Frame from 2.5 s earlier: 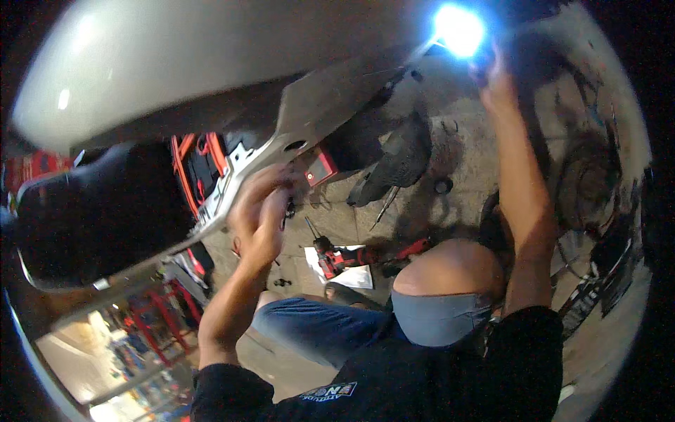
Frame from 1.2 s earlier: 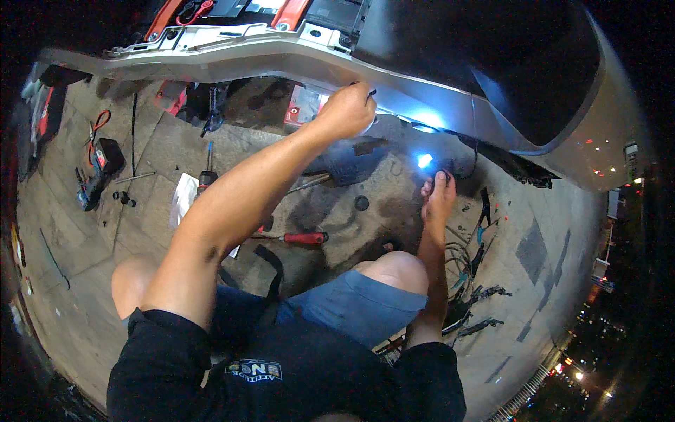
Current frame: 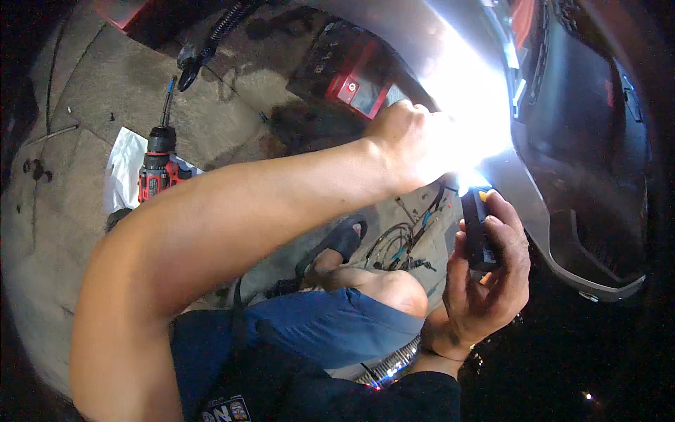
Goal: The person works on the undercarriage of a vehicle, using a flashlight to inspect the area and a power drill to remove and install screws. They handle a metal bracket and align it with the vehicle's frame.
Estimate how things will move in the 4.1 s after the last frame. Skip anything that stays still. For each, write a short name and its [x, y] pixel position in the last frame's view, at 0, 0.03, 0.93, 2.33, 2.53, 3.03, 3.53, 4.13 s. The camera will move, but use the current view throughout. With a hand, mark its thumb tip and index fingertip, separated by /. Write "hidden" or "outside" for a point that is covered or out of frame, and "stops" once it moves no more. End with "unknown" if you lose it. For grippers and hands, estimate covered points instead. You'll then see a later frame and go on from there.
small black flashlight with yellow button: [480, 225] [479, 223] [481, 236] [443, 255] [473, 247] [483, 241] [474, 260] [476, 275]
left hand: [446, 152]/[453, 138] [450, 155]/[450, 141] [440, 147]/[442, 134] [438, 140]/[440, 121] [441, 139]/[447, 119] [434, 147]/[445, 123] [445, 151]/[441, 129] [441, 152]/[441, 128]
right hand: [463, 234]/[490, 217] [462, 233]/[488, 215] [461, 248]/[490, 232] [417, 267]/[447, 258] [439, 259]/[478, 252] [453, 254]/[488, 251] [442, 269]/[486, 268] [444, 287]/[488, 285]

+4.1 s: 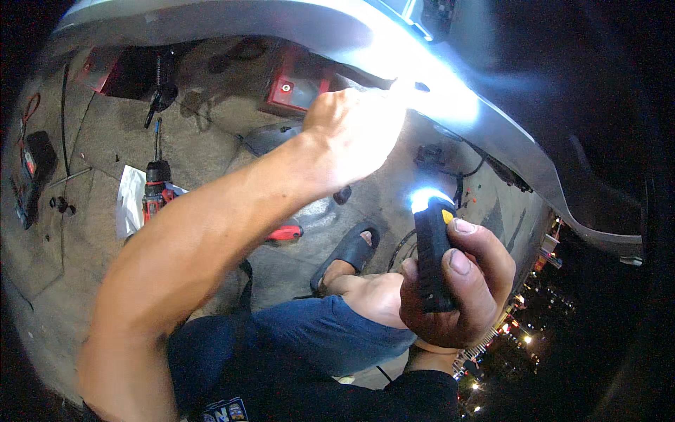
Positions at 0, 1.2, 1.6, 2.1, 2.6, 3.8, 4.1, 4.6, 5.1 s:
small black flashlight with yellow button: [435, 249] [421, 251] [423, 277] [455, 272] [461, 308] [369, 204] [365, 212] stops
left hand: [398, 125]/[395, 101] [388, 118]/[393, 101] [385, 114]/[394, 94] [383, 111]/[383, 93] [371, 111]/[373, 90] [361, 103]/[362, 66] [343, 101]/[354, 58] [349, 108]/[367, 55] [349, 103]/[358, 55]
right hand: [402, 272]/[443, 257] [364, 282]/[379, 298] [381, 287]/[397, 305] [404, 302]/[447, 315] [423, 332]/[444, 338] [357, 206]/[366, 201] [409, 185]/[422, 177] [475, 132]/[483, 125] [483, 133]/[485, 129]

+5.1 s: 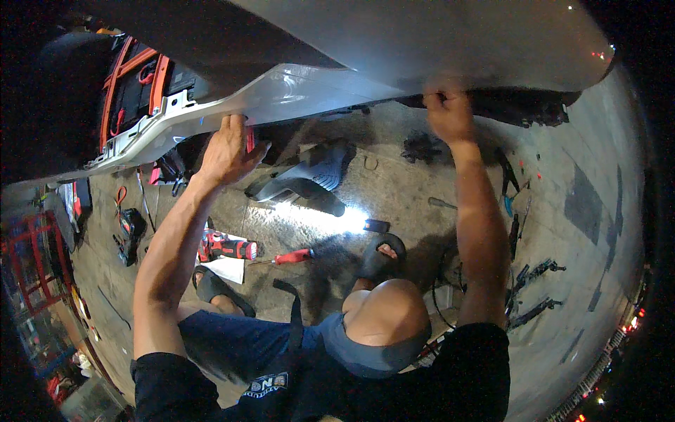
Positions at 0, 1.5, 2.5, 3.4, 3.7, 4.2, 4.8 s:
small black flashlight with yellow button: [376, 226] [376, 226] [376, 226] [376, 226] [377, 228] [375, 203] [332, 174]
left hand: [262, 143]/[243, 112] [230, 111]/[237, 105] [258, 130]/[257, 113] [252, 152]/[247, 118] [251, 146]/[247, 117] [249, 128]/[249, 114] [251, 125]/[251, 109]
right hand: [422, 85]/[423, 80] [461, 104]/[465, 101] [453, 97]/[455, 103] [444, 125]/[447, 117] [379, 238]/[381, 221] [371, 213]/[379, 195] [334, 181]/[339, 156]

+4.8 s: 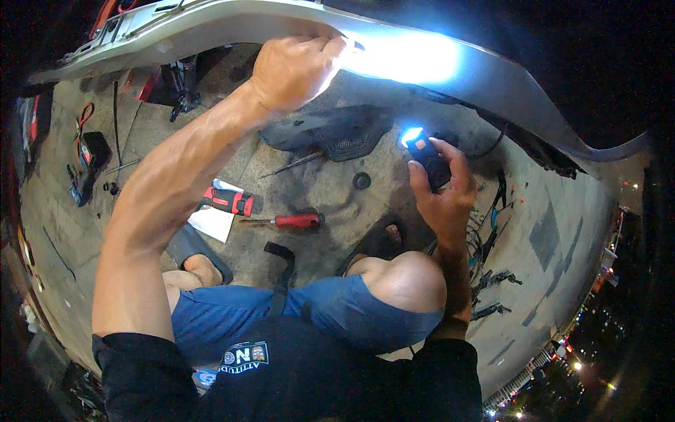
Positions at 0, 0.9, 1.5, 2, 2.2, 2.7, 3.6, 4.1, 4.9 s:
small black flashlight with yellow button: [427, 158] [421, 186] [383, 174] [344, 192] [327, 193] [290, 217] [327, 177] [288, 164] [296, 149]
left hand: [335, 61]/[346, 44] [338, 64]/[325, 55] [343, 87]/[344, 80] [232, 61]/[234, 51] [227, 51]/[234, 46] [230, 49]/[233, 39] [194, 23]/[217, 27] [206, 32]/[222, 27] [192, 26]/[203, 27]
right hand: [416, 163]/[436, 142] [393, 184]/[406, 161] [380, 181]/[391, 157] [357, 200]/[359, 177] [350, 211]/[356, 188] [312, 241]/[334, 222] [341, 178]/[324, 165] [319, 179]/[304, 162] [328, 168]/[321, 158]

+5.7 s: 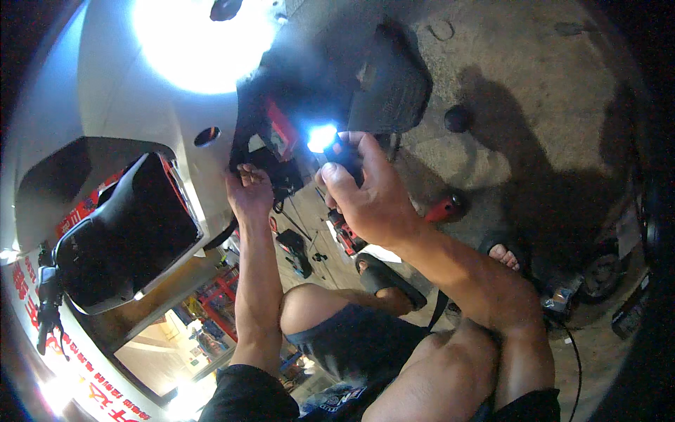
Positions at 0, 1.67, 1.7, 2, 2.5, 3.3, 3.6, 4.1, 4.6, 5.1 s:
small black flashlight with yellow button: [339, 156] [309, 234] [311, 236] [332, 285] [274, 291] [282, 318] [273, 312] [267, 306] [283, 299] [328, 248]
left hand: [223, 172]/[233, 166] [296, 212]/[316, 204] [298, 217]/[319, 213] [338, 286]/[344, 270] [253, 273]/[271, 267] [271, 305]/[286, 306] [259, 300]/[275, 298] [245, 287]/[260, 278] [260, 280]/[280, 269] [310, 227]/[324, 228]
right hand: [325, 168]/[330, 152] outside outside [282, 156]/[270, 139] [332, 140]/[334, 130] [326, 166]/[331, 155] [340, 166]/[343, 157] [346, 170]/[351, 161] [325, 197]/[334, 183] [328, 265]/[321, 234]

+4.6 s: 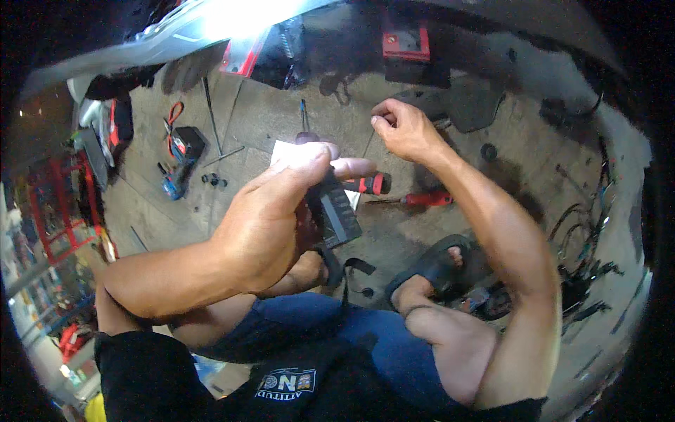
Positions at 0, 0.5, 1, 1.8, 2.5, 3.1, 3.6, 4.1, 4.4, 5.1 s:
small black flashlight with yellow button: [330, 206] [357, 168] [381, 139] [356, 144] [364, 165] [407, 181] [398, 176] [309, 170] [301, 180] [249, 202]
left hand: [320, 150]/[342, 155] [378, 132]/[379, 145] [198, 26]/[205, 38] outside outside outside [338, 156]/[350, 154] [307, 196]/[315, 174] [306, 189]/[308, 185] [237, 198]/[228, 194]
right hand: [370, 117]/[374, 112] [388, 188]/[402, 150] [427, 152]/[432, 133] [413, 152]/[415, 128] [401, 171]/[403, 152] [403, 181]/[409, 173] [388, 182]/[388, 175] [307, 173]/[310, 168] [300, 186]/[305, 173] [341, 192]/[337, 157]

